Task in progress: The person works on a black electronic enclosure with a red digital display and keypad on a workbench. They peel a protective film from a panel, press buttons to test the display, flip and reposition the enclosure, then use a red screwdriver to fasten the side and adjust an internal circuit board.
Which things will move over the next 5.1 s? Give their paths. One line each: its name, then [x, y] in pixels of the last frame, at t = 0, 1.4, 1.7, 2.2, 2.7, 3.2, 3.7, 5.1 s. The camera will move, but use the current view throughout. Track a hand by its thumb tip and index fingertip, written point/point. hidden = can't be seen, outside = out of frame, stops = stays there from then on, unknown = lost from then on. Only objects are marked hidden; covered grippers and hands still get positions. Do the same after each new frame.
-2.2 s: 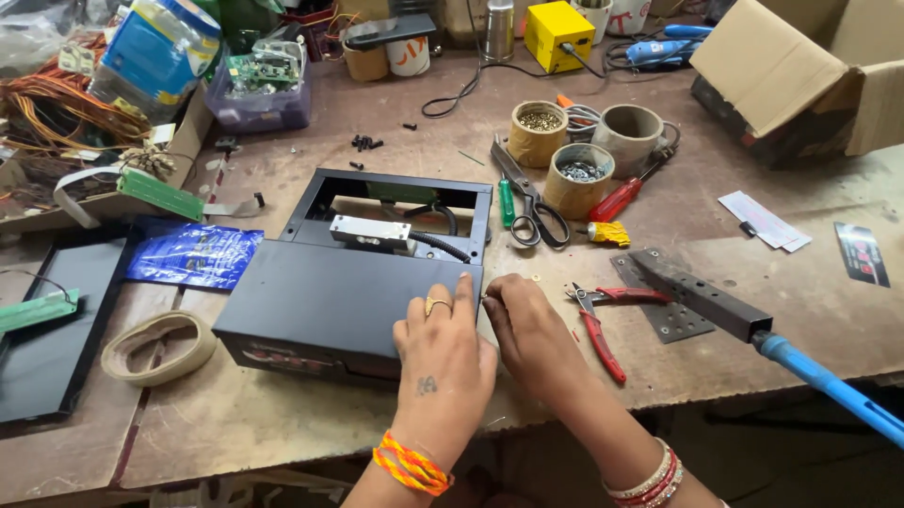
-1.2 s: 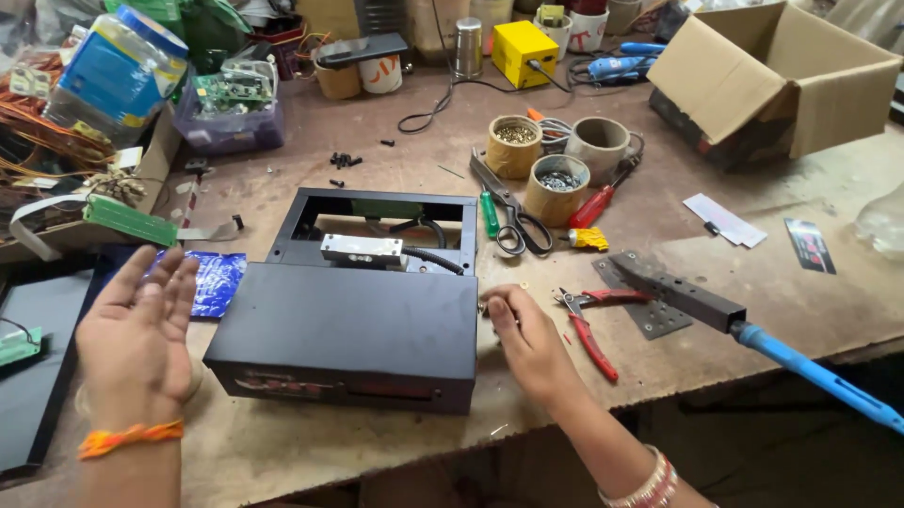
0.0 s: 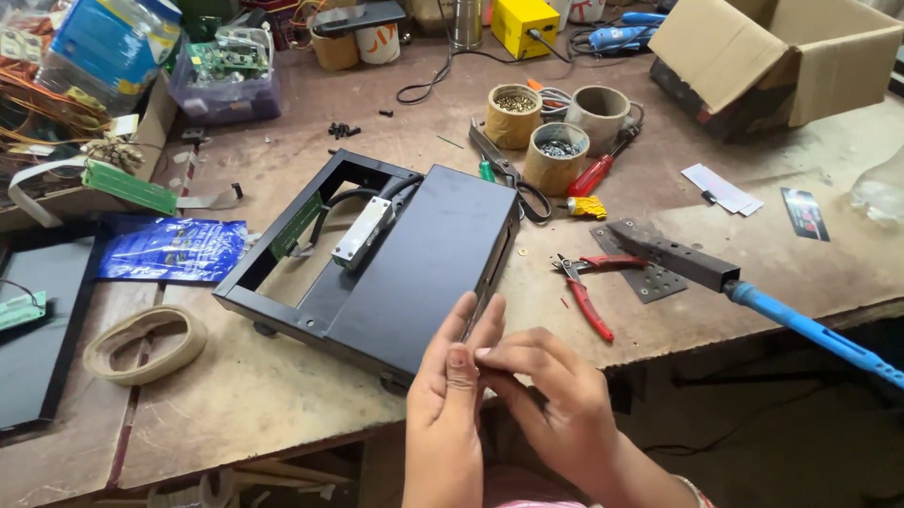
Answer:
black metal electronic enclosure: [379, 268] [379, 268] [379, 268] [379, 268] [379, 268] [379, 268] [395, 260] [425, 245]
small brass screw: [476, 363] [599, 327] [604, 300] [541, 307] [513, 302] [509, 332] [578, 269] [542, 283]
left hand: [454, 345]/[467, 299] [537, 244]/[534, 244] [593, 274]/[602, 267] [517, 310]/[524, 297] [490, 304]/[504, 291] [492, 341]/[497, 317] [354, 341]/[337, 272] [510, 296]/[477, 255]
right hand: [488, 379]/[488, 352] [605, 341]/[606, 325] [634, 308]/[634, 294] [560, 313]/[562, 293] [527, 315]/[525, 299] [522, 340]/[520, 326] [587, 281]/[575, 283] [548, 294]/[552, 284]

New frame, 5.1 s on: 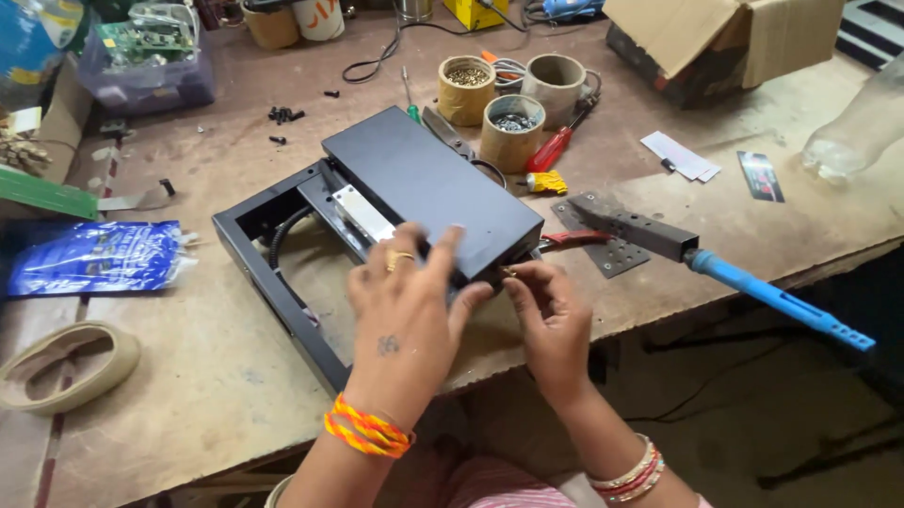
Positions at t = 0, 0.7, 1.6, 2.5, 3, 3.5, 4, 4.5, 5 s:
red-handled screwdriver: [559, 141] [559, 141] [559, 141] [559, 141] [559, 141] [559, 141] [559, 141] [552, 176] [588, 224]
small brass screw: [506, 271] [492, 270] [495, 268] hidden hidden hidden hidden hidden [482, 265]
left hand: [470, 288]/[434, 245] [473, 286]/[461, 241] [474, 288]/[461, 243] [474, 292]/[459, 246] [472, 293]/[460, 244] [471, 291]/[459, 244] [466, 287]/[452, 241] [469, 278]/[455, 233] [470, 281]/[455, 234]
right hand: [512, 283]/[516, 272] [498, 279]/[503, 267] [506, 265]/[508, 278] [502, 275]/[501, 294] [501, 271]/[507, 282] [492, 272]/[508, 271] [512, 233]/[514, 246] [551, 154]/[558, 142] [550, 151]/[564, 141]

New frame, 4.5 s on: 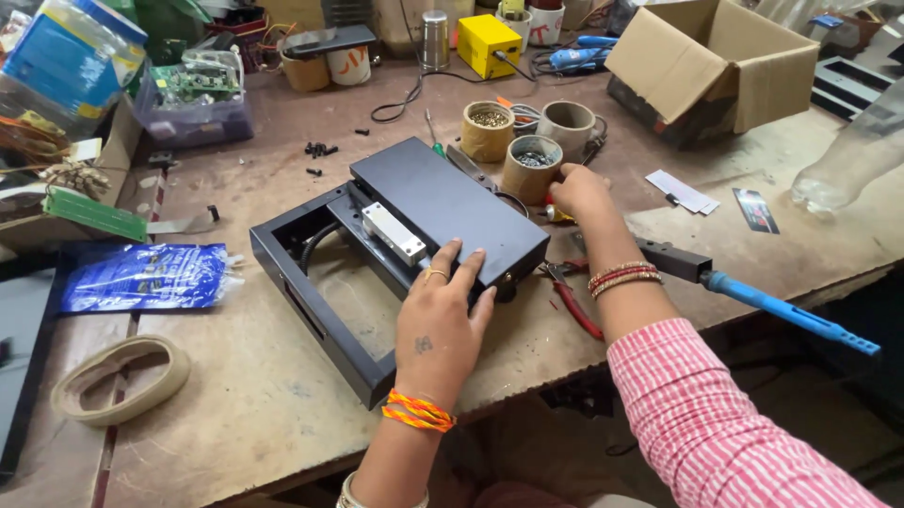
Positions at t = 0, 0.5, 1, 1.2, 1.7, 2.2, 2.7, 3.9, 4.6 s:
red-handled screwdriver: [555, 209] [590, 246] [673, 334] [627, 397] [714, 98] [603, 394] [591, 413] [605, 408] [606, 407]
left hand: [492, 295]/[478, 254] [493, 297]/[479, 255] [494, 297]/[478, 255] [497, 301]/[490, 258] [494, 294]/[496, 260] [493, 290]/[496, 262] [493, 289]/[496, 279] stops
right hand: [554, 188]/[560, 178] [553, 186]/[564, 177] [686, 370]/[710, 347] [652, 448]/[676, 420] [717, 138]/[725, 114] [624, 465]/[626, 427] [619, 486]/[616, 447] [680, 469]/[654, 419] [676, 466]/[650, 418]

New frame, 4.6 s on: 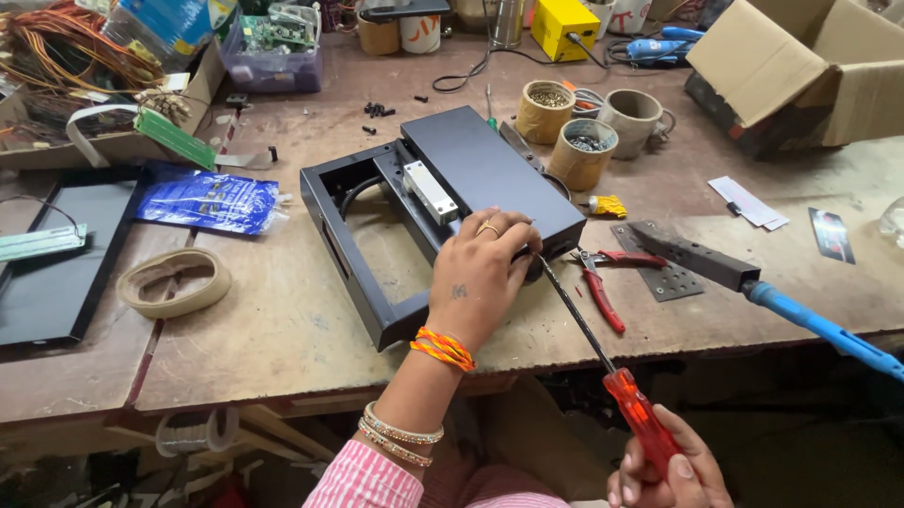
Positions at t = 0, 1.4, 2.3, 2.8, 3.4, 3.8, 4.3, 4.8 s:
red-handled screwdriver: [620, 385] [628, 371] [642, 370] [629, 367] [623, 367] stops
left hand: [529, 259]/[531, 245] [612, 347]/[623, 338] [615, 328]/[627, 332] [605, 325]/[612, 334] [601, 326]/[607, 338] [526, 262]/[543, 194] [520, 261]/[535, 196] [520, 259]/[535, 195]
right hand: [682, 460]/[664, 410] [669, 418]/[648, 383] [686, 408]/[680, 374] [654, 415]/[664, 377] [654, 405]/[650, 382] [646, 406]/[649, 360] stops

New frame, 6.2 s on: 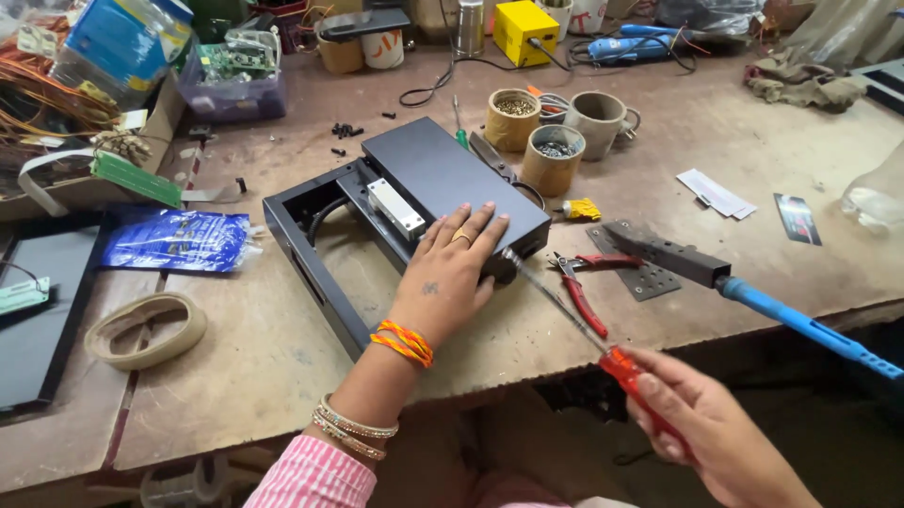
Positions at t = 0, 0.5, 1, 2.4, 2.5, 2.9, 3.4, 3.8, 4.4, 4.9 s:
black metal electronic enclosure: [403, 230] [410, 229] [349, 243] [364, 263] [367, 258] [357, 244] stops
red-handled screwdriver: [614, 361] [576, 202] [490, 133] [607, 339] [603, 352] [591, 381] [579, 377] [582, 376] [584, 373] [587, 367]
left hand: [486, 274]/[502, 211] [433, 326]/[441, 317] [381, 316]/[320, 325] [480, 326]/[466, 262] [473, 326]/[468, 262] [444, 325]/[441, 257] [436, 312]/[444, 258] [437, 311]/[447, 256] [438, 310]/[448, 255] [443, 303]/[448, 258]
right hand: [646, 376]/[620, 362] [555, 220]/[556, 220] [472, 150]/[480, 136] [600, 373]/[609, 331] [608, 386]/[612, 344] [608, 416]/[592, 353] [602, 409]/[585, 361] [604, 408]/[586, 356] [612, 407]/[590, 355] [610, 387]/[604, 358]

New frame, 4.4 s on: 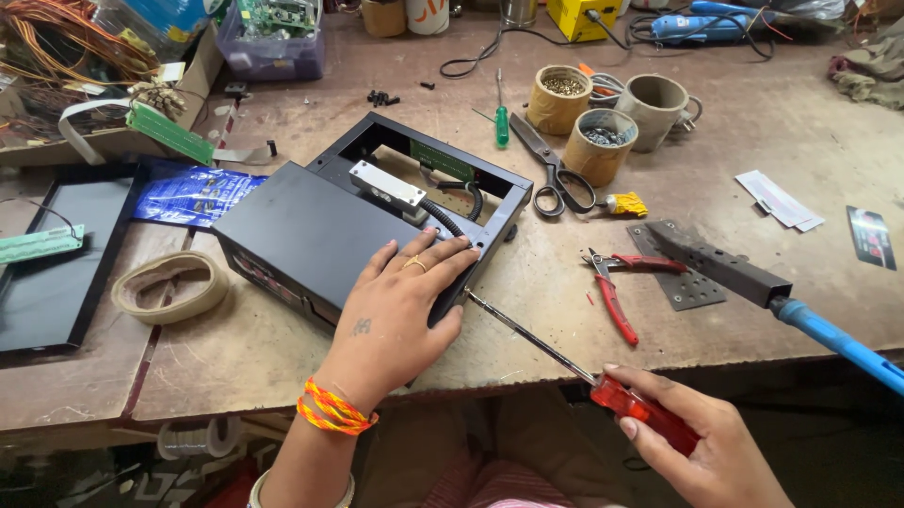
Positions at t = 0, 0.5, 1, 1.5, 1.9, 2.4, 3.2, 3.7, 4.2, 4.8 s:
red-handled screwdriver: [606, 391] [611, 384] [621, 370] [612, 381] [623, 364] [620, 367] [628, 354] [626, 360] stops
left hand: [455, 310]/[471, 252] [461, 305]/[472, 256] [484, 321]/[482, 298] [490, 310]/[479, 305] [492, 319]/[485, 285] [484, 323]/[483, 251] [485, 320]/[480, 269] [486, 319]/[477, 285] stops
right hand: [634, 432]/[615, 373] [634, 410]/[630, 377] [634, 403]/[643, 359] [630, 432]/[647, 359] [678, 394]/[684, 366] [666, 404]/[679, 380] [700, 381]/[721, 359] [695, 379]/[702, 376] [690, 391]/[707, 370] [677, 390]/[706, 360]

